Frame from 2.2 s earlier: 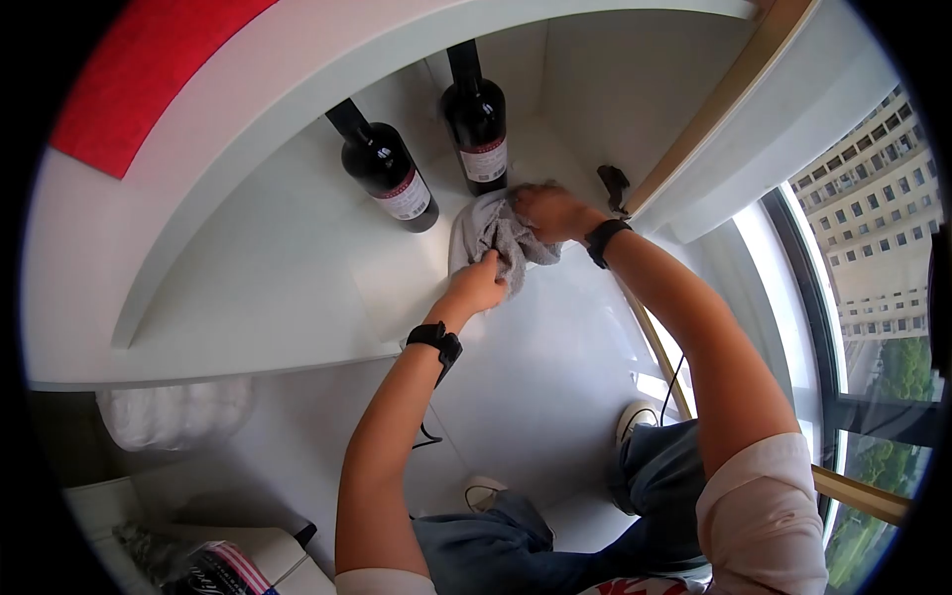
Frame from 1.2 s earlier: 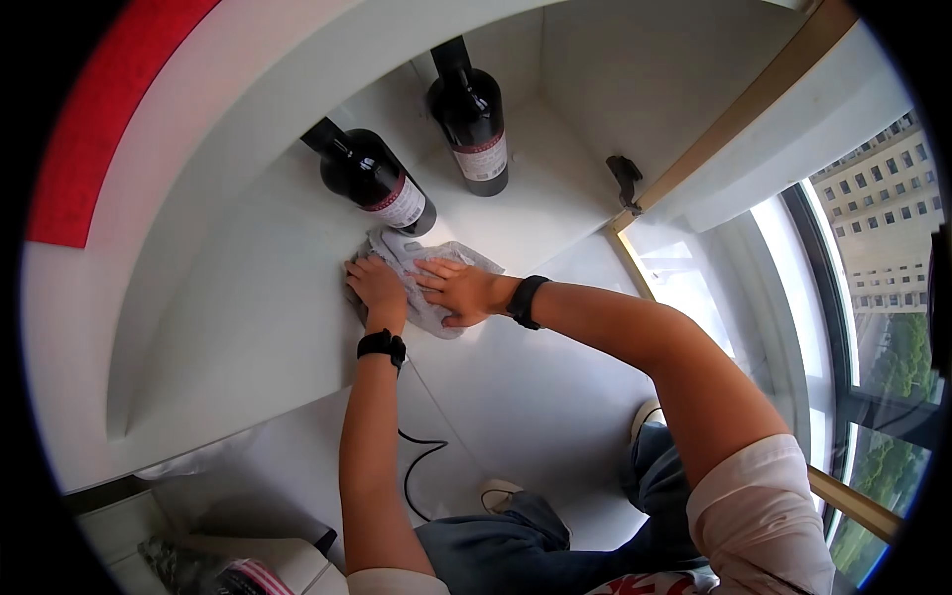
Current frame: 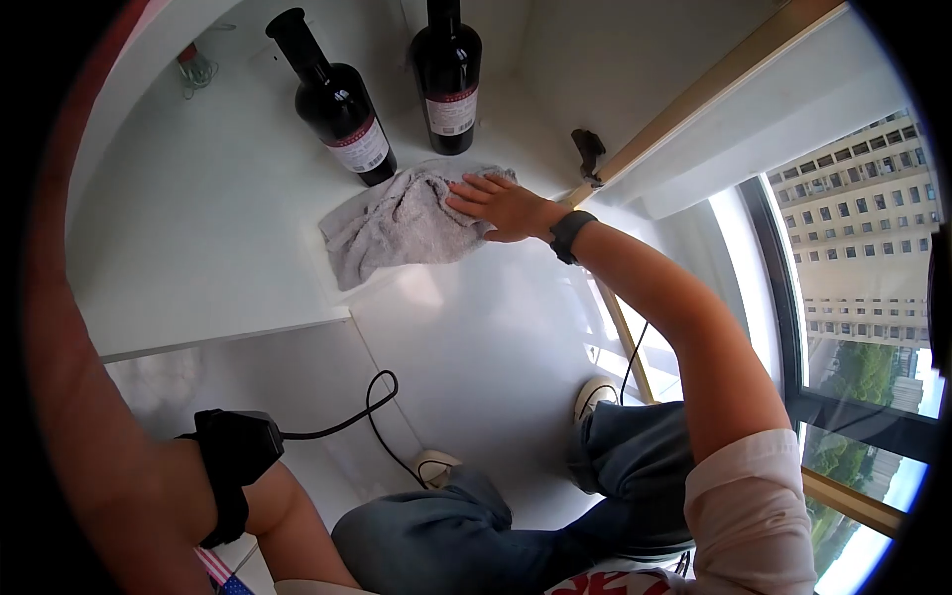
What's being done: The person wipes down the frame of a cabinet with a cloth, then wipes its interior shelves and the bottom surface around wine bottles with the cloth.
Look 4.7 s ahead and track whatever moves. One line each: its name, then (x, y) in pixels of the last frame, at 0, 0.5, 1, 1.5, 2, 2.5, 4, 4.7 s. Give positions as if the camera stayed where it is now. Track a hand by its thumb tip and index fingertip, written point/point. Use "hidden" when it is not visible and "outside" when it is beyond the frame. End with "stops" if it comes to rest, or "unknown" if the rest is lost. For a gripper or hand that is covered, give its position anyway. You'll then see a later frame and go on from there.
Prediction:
gray cleaning cloth: (412, 220) (417, 221) (428, 216) (367, 236) (421, 266) (340, 117) (326, 114) (349, 169)
left hand: (167, 224)/(146, 171) (182, 191)/(149, 128) (421, 251)/(428, 216) (346, 242)/(336, 220) (406, 280)/(396, 258) (300, 131)/(279, 128) (300, 118)/(284, 115) (309, 147)/(296, 142)
right hand: (489, 236)/(449, 201) (483, 233)/(447, 202) (478, 241)/(447, 203) (415, 280)/(379, 262) (446, 224)/(419, 224) (373, 12)/(372, 26) (348, 85)/(347, 59) (360, 147)/(360, 63)

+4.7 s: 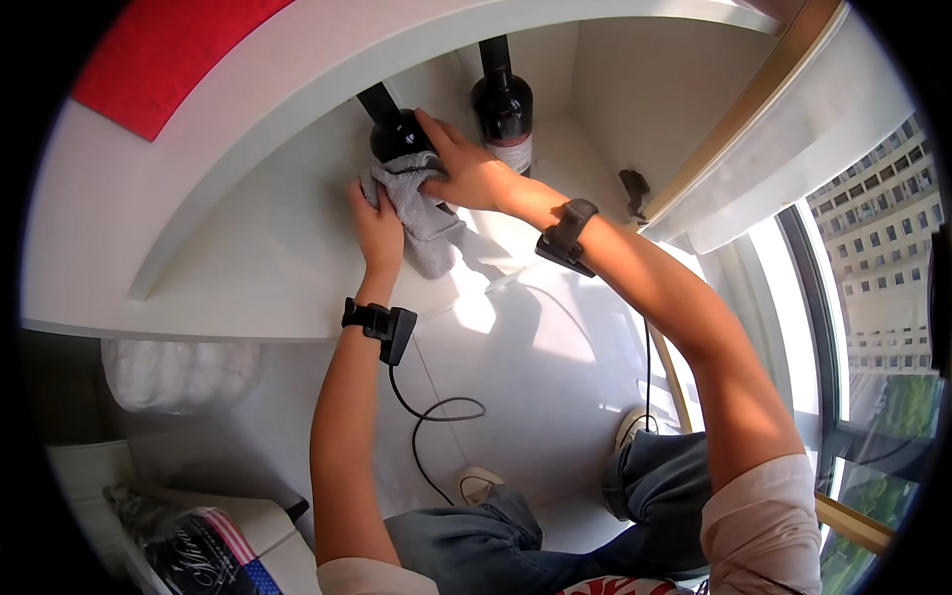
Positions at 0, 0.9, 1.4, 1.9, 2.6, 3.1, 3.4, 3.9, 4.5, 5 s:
gray cleaning cloth: (416, 205) (402, 156) (426, 212) (469, 261) (494, 257) (539, 243) (448, 283) (446, 283) (512, 254) (428, 277)
left hand: (381, 183)/(368, 177) (380, 140)/(368, 124) (411, 219)/(401, 187) (479, 289)/(479, 279) (466, 276)/(455, 253) (498, 280)/(507, 261) (407, 260)/(410, 257) (402, 280)/(401, 274) (483, 287)/(475, 257) (400, 267)/(384, 246)
right hand: (427, 187)/(424, 111) (421, 139)/(397, 90) (444, 188)/(439, 114) (490, 286)/(453, 256) (522, 228)/(508, 225) (576, 204)/(572, 191) (495, 307)/(464, 271) (502, 275)/(462, 250) (557, 265)/(538, 206) (484, 303)/(442, 260)

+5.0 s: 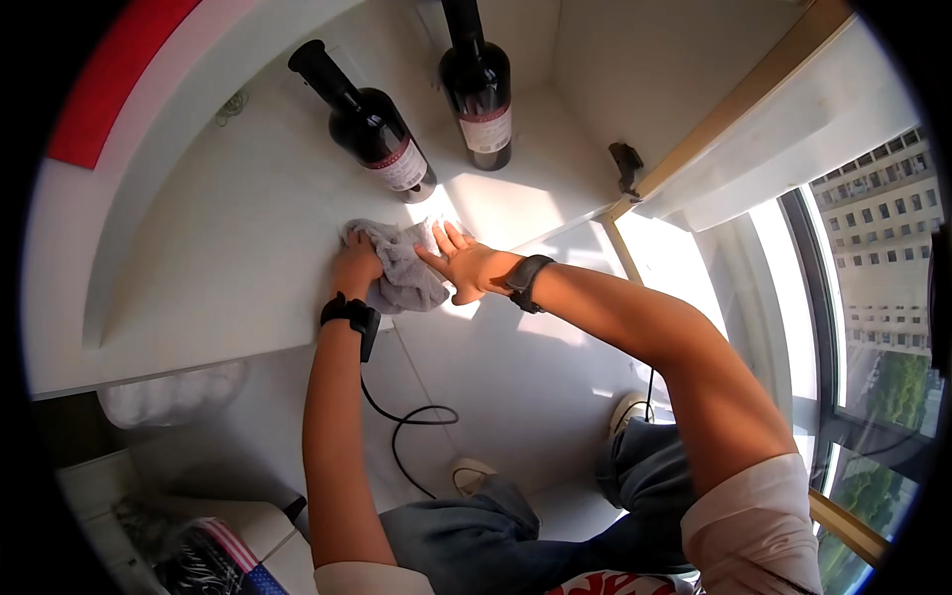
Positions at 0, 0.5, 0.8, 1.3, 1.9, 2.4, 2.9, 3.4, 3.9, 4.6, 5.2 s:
gray cleaning cloth: (406, 265) (390, 242) (394, 233) (386, 220) (394, 226) (416, 251) (512, 222) (480, 230) (465, 257) (442, 251) (424, 235)
left hand: (377, 256)/(360, 234) (367, 228)/(356, 202) (370, 214)/(382, 184) (366, 206)/(365, 175) (365, 217)/(361, 213) (389, 263)/(372, 246) (479, 268)/(484, 236) (464, 271)/(459, 245) (440, 250)/(439, 243) (411, 237)/(389, 206) (429, 265)/(416, 232)
right hand: (466, 291)/(420, 247) (445, 286)/(407, 236) (448, 285)/(405, 236) (441, 277)/(404, 230) (446, 272)/(410, 235) (479, 267)/(451, 243) (574, 195)/(570, 189) (473, 254)/(521, 246) (496, 260)/(494, 248) (435, 236)/(430, 213) (433, 283)/(409, 248)

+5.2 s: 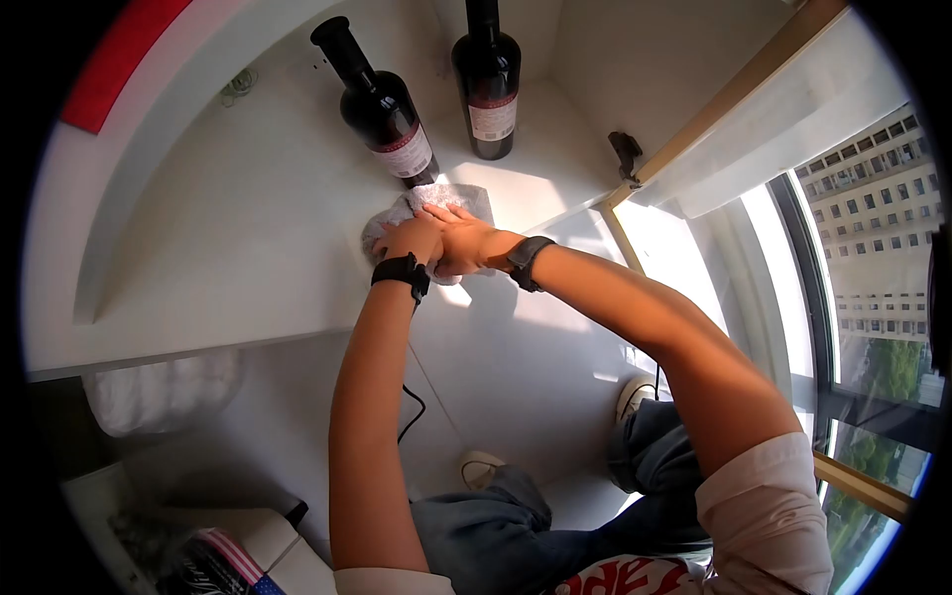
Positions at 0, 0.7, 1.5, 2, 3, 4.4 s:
gray cleaning cloth: (428, 223) (420, 249) (532, 194) (535, 190) (526, 202) (392, 227)
left hand: (433, 254)/(418, 222) (426, 274)/(397, 270) (523, 240)/(531, 204) (518, 233)/(534, 197) (490, 247)/(505, 197) (369, 198)/(374, 170)
right hand: (440, 270)/(414, 236) (450, 286)/(413, 259) (570, 186)/(568, 178) (568, 177)/(560, 150) (579, 230)/(550, 185) (423, 279)/(386, 263)

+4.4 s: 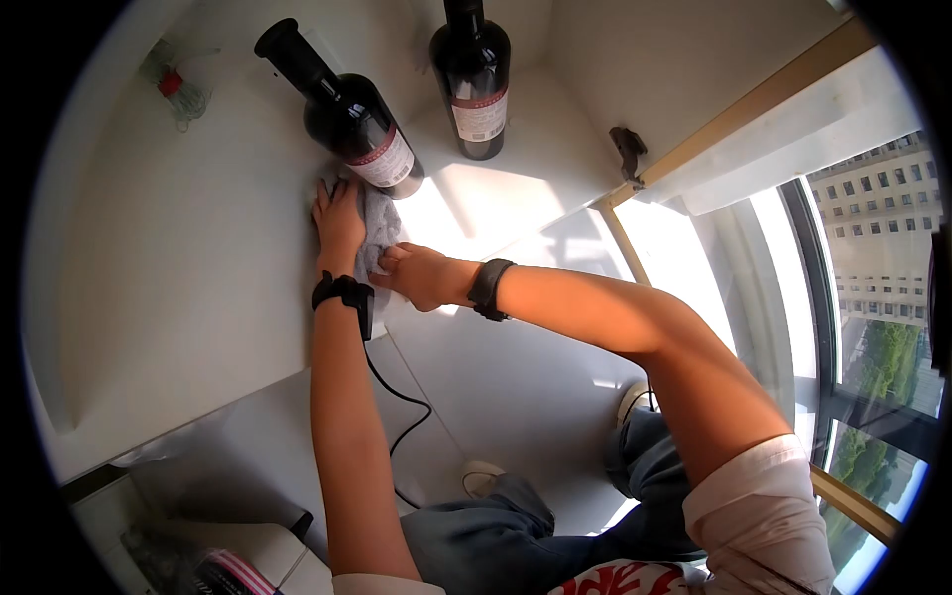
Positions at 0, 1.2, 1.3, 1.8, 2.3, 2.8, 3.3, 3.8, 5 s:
gray cleaning cloth: (376, 238) (377, 238) (385, 243) (463, 231) (535, 191) (525, 197) (450, 221) (423, 250) (496, 17)
left hand: (350, 207)/(354, 176) (353, 224)/(337, 205) (364, 226)/(349, 224) (443, 262)/(416, 244) (507, 274)/(520, 229) (496, 245)/(495, 209) (396, 254)/(386, 241) (380, 256)/(375, 224) (435, 28)/(413, 9)
right hand: (411, 294)/(372, 278) (427, 281)/(390, 274) (446, 273)/(410, 269) (519, 213)/(507, 207) (590, 177)/(586, 165) (572, 191)/(567, 181) (508, 235)/(496, 220) (478, 255)/(457, 239) outside

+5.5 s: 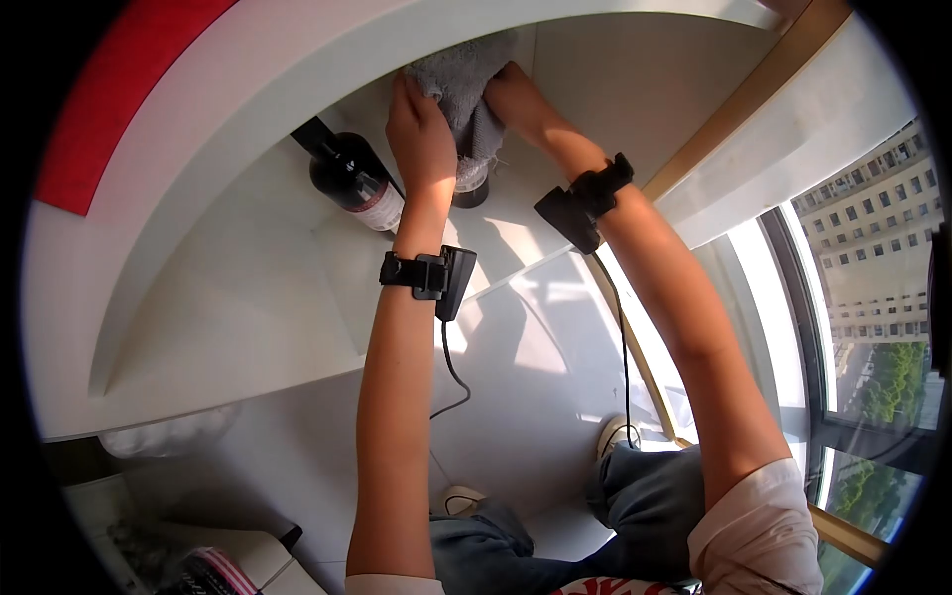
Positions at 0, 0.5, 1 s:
gray cleaning cloth: (466, 92) (485, 117) (481, 197)
left hand: (420, 83)/(415, 66) (441, 119)/(422, 88) (446, 186)/(412, 158)
right hand: (472, 77)/(464, 74) (470, 107)/(470, 94) (487, 173)/(486, 144)

